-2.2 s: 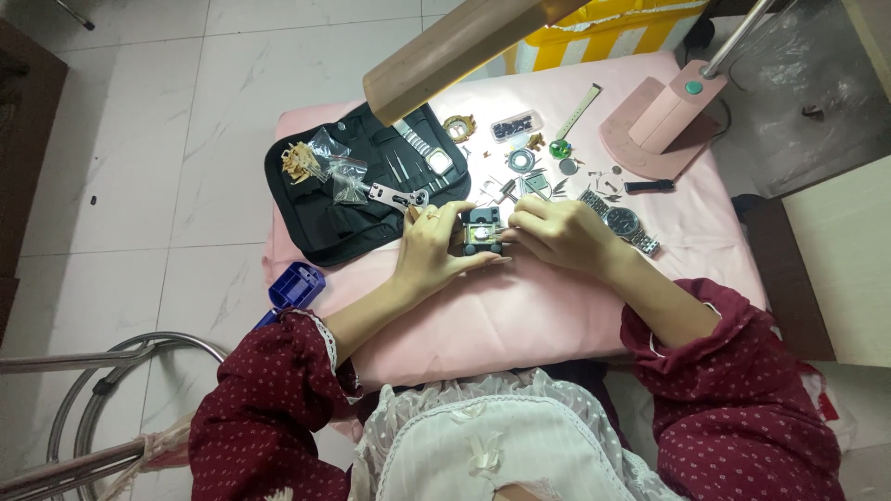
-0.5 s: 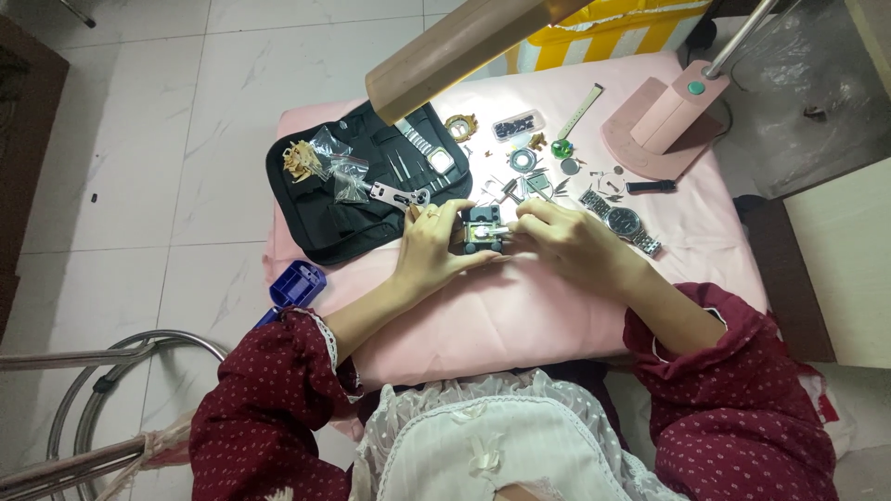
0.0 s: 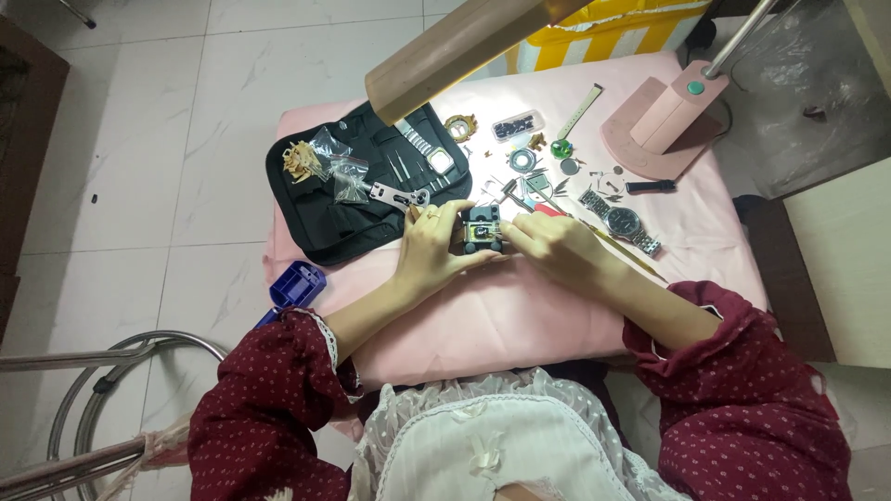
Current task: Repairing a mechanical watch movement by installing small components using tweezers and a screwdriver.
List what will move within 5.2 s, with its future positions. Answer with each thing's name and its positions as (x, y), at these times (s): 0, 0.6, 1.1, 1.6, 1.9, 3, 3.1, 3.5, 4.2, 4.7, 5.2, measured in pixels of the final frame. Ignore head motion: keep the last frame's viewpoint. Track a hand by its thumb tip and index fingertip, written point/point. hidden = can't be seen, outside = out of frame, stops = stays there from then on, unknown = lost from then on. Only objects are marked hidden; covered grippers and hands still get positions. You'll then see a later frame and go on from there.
right hand: (521, 238)/(520, 242) (516, 240)/(514, 230) (508, 228)/(506, 224) (507, 225)/(513, 224) (506, 221)/(509, 223) (510, 224)/(513, 222) (510, 225)/(511, 221) (506, 219)/(508, 217) stops

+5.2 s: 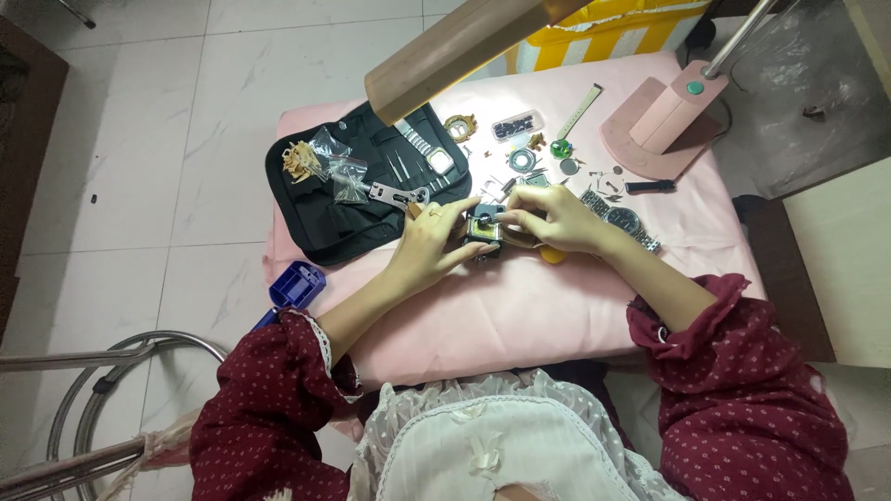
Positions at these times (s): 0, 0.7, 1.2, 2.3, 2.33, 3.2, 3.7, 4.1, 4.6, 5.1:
small watch movement: (484, 218) (484, 219) (484, 214) (493, 219) (493, 219) (504, 207) (509, 209) (509, 210) (517, 229) (517, 229)
right hand: (504, 213)/(509, 218) (508, 224)/(512, 223) (501, 211)/(507, 218) (504, 217)/(509, 212) (505, 216)/(509, 211) (503, 204)/(504, 224) (513, 208)/(512, 225) (510, 209)/(511, 226) (524, 206)/(533, 201) (509, 207)/(521, 194)

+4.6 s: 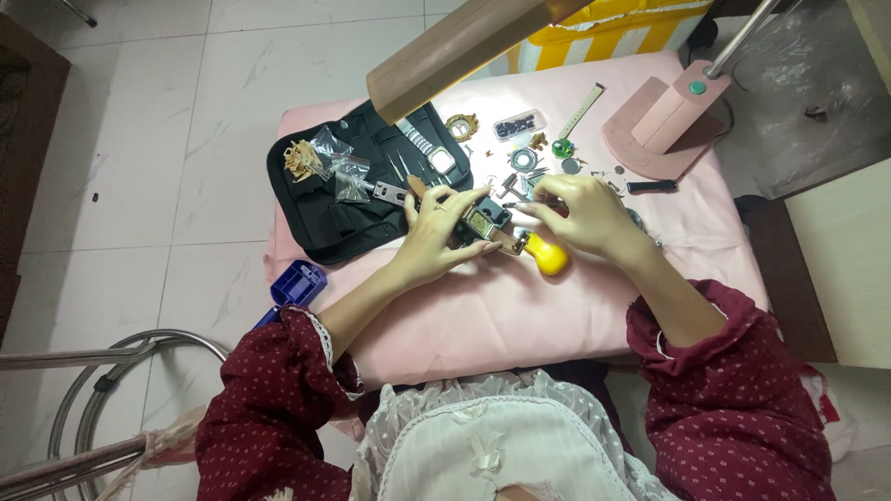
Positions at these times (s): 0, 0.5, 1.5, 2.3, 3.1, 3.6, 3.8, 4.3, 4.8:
rectangular gold watch with brown strap: (480, 223) (481, 224) (470, 228) (461, 224) stops
left hand: (491, 246)/(484, 190) (490, 245)/(474, 202) (485, 240)/(475, 219) (475, 230)/(452, 195) (473, 234)/(449, 204) (476, 232)/(448, 201) (475, 233)/(449, 200) (474, 239)/(457, 192) (478, 239)/(453, 192)
right hand: (526, 206)/(536, 201) (511, 207)/(523, 194) (491, 215)/(483, 188) (497, 220)/(487, 212) (492, 225)/(487, 223) (490, 221)/(485, 226) (490, 221)/(485, 226) (494, 217)/(488, 223) (508, 200)/(500, 209)

